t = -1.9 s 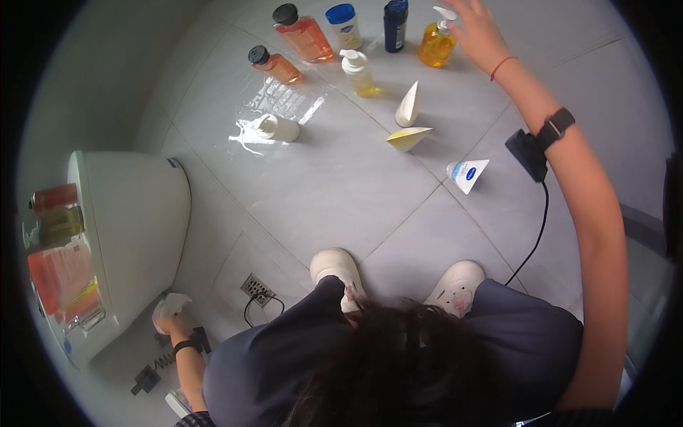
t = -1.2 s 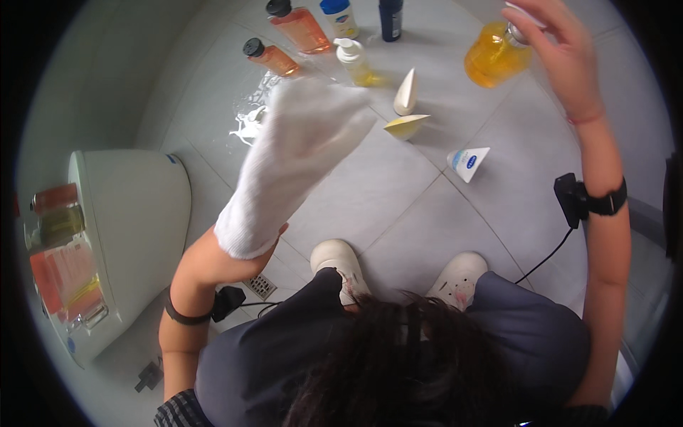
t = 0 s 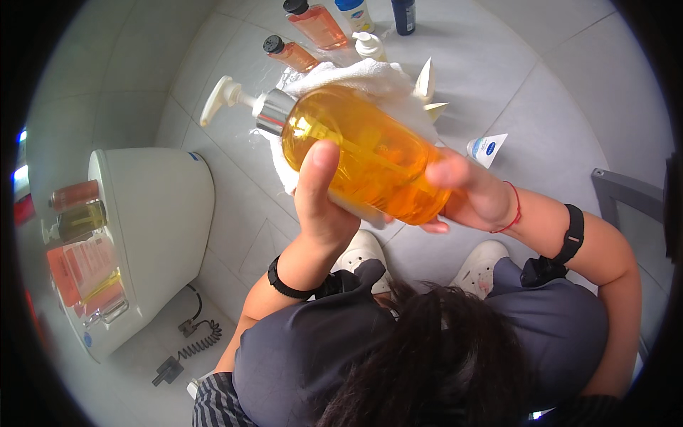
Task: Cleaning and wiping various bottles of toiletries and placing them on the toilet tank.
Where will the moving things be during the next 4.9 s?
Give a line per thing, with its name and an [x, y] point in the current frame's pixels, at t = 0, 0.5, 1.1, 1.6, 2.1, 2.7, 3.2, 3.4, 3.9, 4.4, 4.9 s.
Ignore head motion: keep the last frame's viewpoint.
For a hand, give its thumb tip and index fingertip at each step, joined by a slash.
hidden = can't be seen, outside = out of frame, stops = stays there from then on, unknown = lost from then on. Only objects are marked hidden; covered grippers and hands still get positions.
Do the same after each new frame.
amber pump bottle: [355, 152] [331, 123] [330, 109] [400, 65] [462, 61] [443, 79] [412, 148] [369, 161] [348, 125] [340, 143] [348, 147]
white cloth: [357, 83] [306, 180] [314, 183] [355, 166] [369, 209] [338, 179] [342, 219] [347, 236] [325, 180] [302, 196] [312, 198]
left hand: [313, 139]/[351, 93] [349, 134]/[337, 83] [387, 184]/[355, 110] [431, 211]/[383, 111] [369, 227]/[411, 177] [392, 165]/[384, 118] [393, 223]/[392, 177] [378, 231]/[374, 173] [297, 144]/[320, 97] [269, 173]/[305, 102] [292, 155]/[318, 105]
right hand: [432, 159]/[380, 162] [390, 164]/[375, 101] [388, 173]/[364, 128] [471, 62]/[395, 101] [501, 42]/[409, 114] [472, 76]/[391, 144] [456, 102]/[389, 217] [446, 118]/[364, 166] [408, 110]/[356, 138] [396, 120]/[337, 169] [396, 129]/[334, 181]

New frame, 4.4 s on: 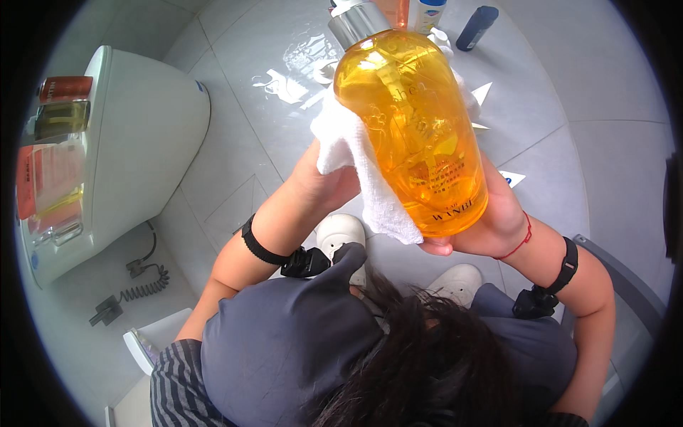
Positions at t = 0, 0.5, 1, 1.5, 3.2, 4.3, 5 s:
amber pump bottle: [409, 126] [409, 133] [411, 138] [407, 143] [88, 227] [135, 69] [248, 72]
white cloth: [357, 165] [354, 170] [361, 182] [359, 179] [111, 220] [127, 109] [232, 123]
left hand: [340, 125]/[391, 69] [360, 117]/[391, 78] [366, 139]/[397, 100] [359, 152]/[390, 125] [91, 227]/[89, 223] [171, 77]/[145, 67] [310, 123]/[251, 55]
right hand: [468, 128]/[401, 151] [464, 136]/[392, 161] [466, 142]/[389, 173] [468, 146]/[391, 168] [402, 275]/[388, 259] [413, 275]/[401, 268] [438, 203]/[431, 163]

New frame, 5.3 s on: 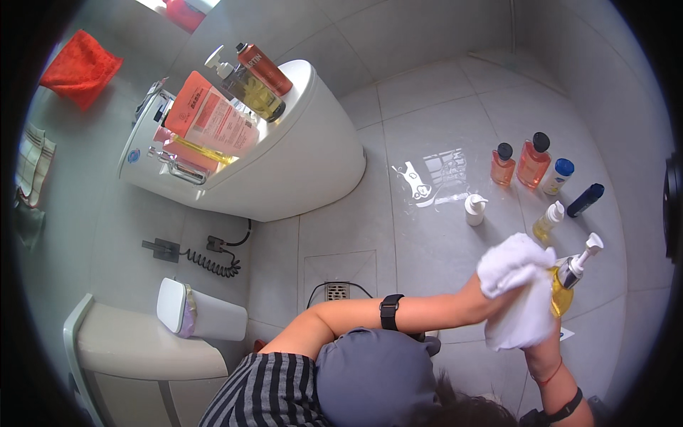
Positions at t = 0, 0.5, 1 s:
amber pump bottle: [559, 291] [519, 330] [325, 184]
white cloth: [518, 288] [503, 272] [209, 175]
left hand: [531, 289]/[546, 256] [515, 318]/[522, 279] [223, 152]/[234, 151]
right hand: [512, 334]/[533, 284] [507, 357]/[529, 302] [464, 358]/[479, 304]

